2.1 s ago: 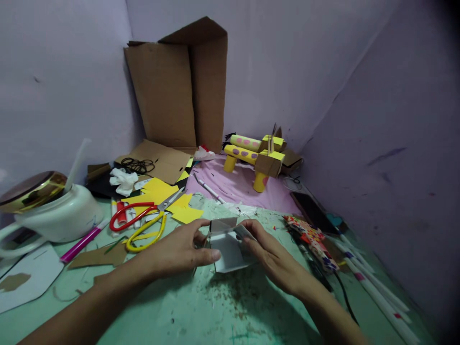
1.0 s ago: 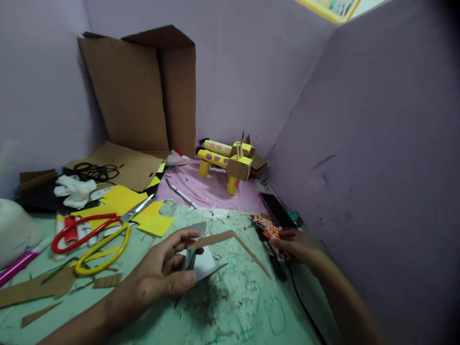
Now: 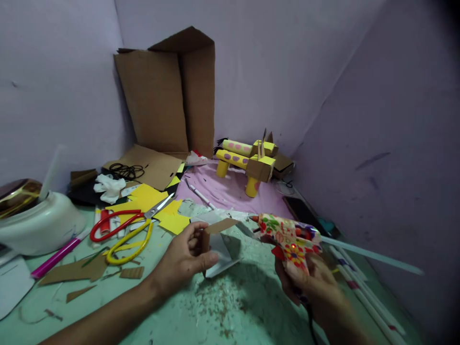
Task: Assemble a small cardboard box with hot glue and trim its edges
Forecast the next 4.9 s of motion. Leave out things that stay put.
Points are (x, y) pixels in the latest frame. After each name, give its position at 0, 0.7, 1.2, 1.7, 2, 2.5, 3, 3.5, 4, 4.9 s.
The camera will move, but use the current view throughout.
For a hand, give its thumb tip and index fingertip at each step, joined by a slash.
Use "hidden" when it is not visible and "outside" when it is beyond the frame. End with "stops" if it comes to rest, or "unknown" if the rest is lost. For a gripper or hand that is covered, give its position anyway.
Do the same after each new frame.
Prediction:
floral patterned hot glue gun: (289, 240) (259, 261) (259, 261) (258, 261) (258, 261) (261, 259) (266, 255) (271, 253) (274, 250) (283, 244)
left hand: (220, 253)/(208, 226) (226, 260)/(215, 230) (227, 260)/(215, 230) (225, 261)/(215, 230) (225, 262)/(214, 230) (225, 259)/(212, 229) (224, 255)/(212, 228) (222, 254)/(210, 227) stops
right hand: (285, 260)/(280, 272) (253, 286)/(240, 260) (252, 286)/(240, 262) (250, 286)/(240, 260) (252, 287)/(241, 266) (255, 279)/(246, 277) (262, 275)/(250, 275) (261, 269)/(255, 274) (266, 264)/(259, 267) (273, 257)/(263, 261)

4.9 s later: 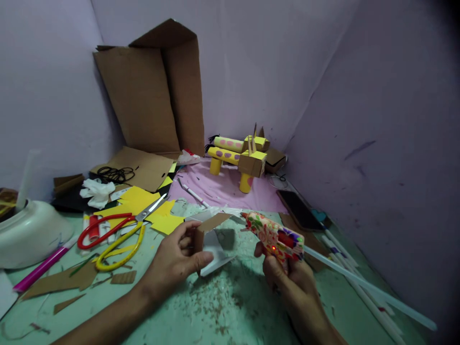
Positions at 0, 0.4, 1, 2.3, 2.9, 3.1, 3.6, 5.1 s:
small folded cardboard box: (211, 240) (207, 240) (207, 240) (219, 242) (218, 242) (218, 241) (218, 242) (217, 251)
floral patterned hot glue gun: (275, 238) (303, 213) (269, 233) (267, 230) stops
left hand: (213, 252)/(203, 225) (206, 241)/(196, 223) (206, 243)/(196, 225) (210, 260)/(200, 222) (210, 258)/(200, 221) (209, 253)/(199, 220) (211, 259)/(200, 221) (207, 271)/(204, 230)
right hand: (266, 252)/(258, 256) (294, 214)/(294, 223) (269, 243)/(266, 234) (232, 241)/(237, 248) (236, 240)/(235, 250) (237, 240)/(235, 254) (235, 241)/(234, 254) (252, 268)/(249, 239)

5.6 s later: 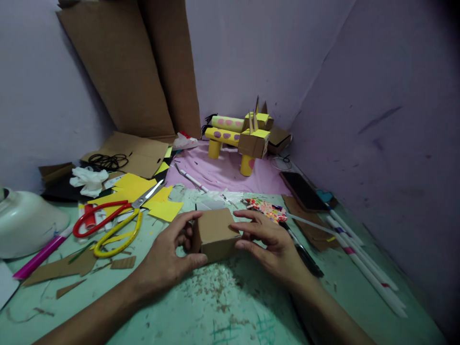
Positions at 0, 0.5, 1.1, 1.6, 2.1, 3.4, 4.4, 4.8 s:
left hand: (206, 254)/(203, 216) (204, 252)/(204, 223) (205, 254)/(205, 227) stops
right hand: (237, 242)/(231, 228) (236, 247)/(232, 233) (234, 250)/(231, 238) (234, 250)/(230, 238) (227, 254)/(227, 233) (221, 254)/(221, 226) (229, 254)/(223, 232) (232, 256)/(226, 227)

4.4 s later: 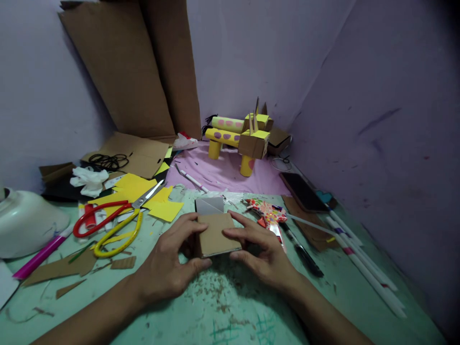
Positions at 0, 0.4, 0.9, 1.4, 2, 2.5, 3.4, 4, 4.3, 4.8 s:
left hand: (203, 255)/(207, 229) (204, 256)/(206, 228) (205, 256)/(207, 227) (206, 257)/(205, 226) (207, 258)/(200, 215) (207, 259)/(201, 215) (211, 261)/(201, 216) (207, 240)/(203, 218) stops
right hand: (229, 254)/(223, 232) (232, 256)/(226, 227) (213, 178)/(204, 196) (214, 196)/(204, 220) (220, 206)/(209, 214) (222, 267)/(221, 205) (222, 269)/(226, 212) (224, 263)/(227, 252) stops

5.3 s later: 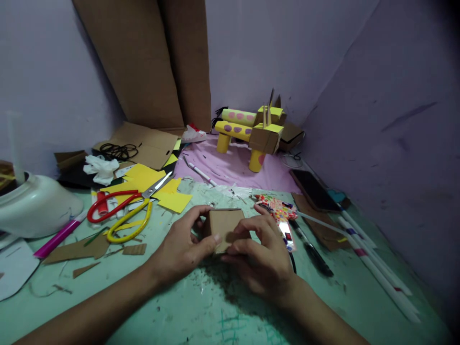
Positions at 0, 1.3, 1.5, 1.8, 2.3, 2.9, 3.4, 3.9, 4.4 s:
left hand: (220, 234)/(214, 212) (220, 234)/(212, 212) (219, 233)/(212, 212) (218, 235)/(213, 213) (219, 236)/(213, 214) (219, 235)/(214, 215) (219, 234)/(213, 212) (222, 251)/(214, 207) (225, 251)/(217, 211)
right hand: (226, 250)/(232, 253) (241, 252)/(247, 249) (241, 252)/(247, 250) (238, 253)/(248, 247) (238, 256)/(244, 225) (238, 254)/(244, 211) (237, 253)/(246, 210) stops

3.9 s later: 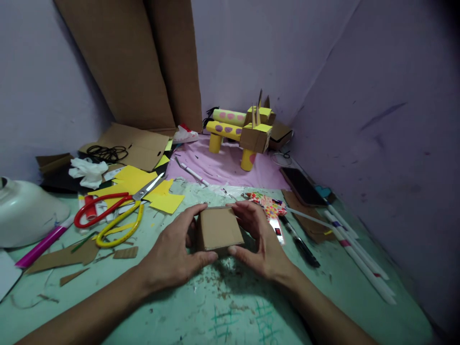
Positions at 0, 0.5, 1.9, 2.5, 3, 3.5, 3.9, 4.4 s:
small folded cardboard box: (220, 231) (219, 231) (219, 230) (215, 232) (215, 231) (213, 245) (214, 246) (218, 235)
left hand: (214, 250)/(206, 207) (216, 250)/(208, 210) (214, 251)/(208, 211) (209, 251)/(203, 211) (210, 250)/(205, 210) (206, 227)/(204, 216) (208, 228)/(205, 215) (210, 256)/(206, 208)
right hand: (227, 249)/(236, 207) (228, 251)/(237, 207) (232, 253)/(237, 203) (228, 256)/(238, 201) (225, 252)/(236, 200) (219, 231)/(231, 200) (220, 235)/(233, 208) (228, 261)/(243, 215)

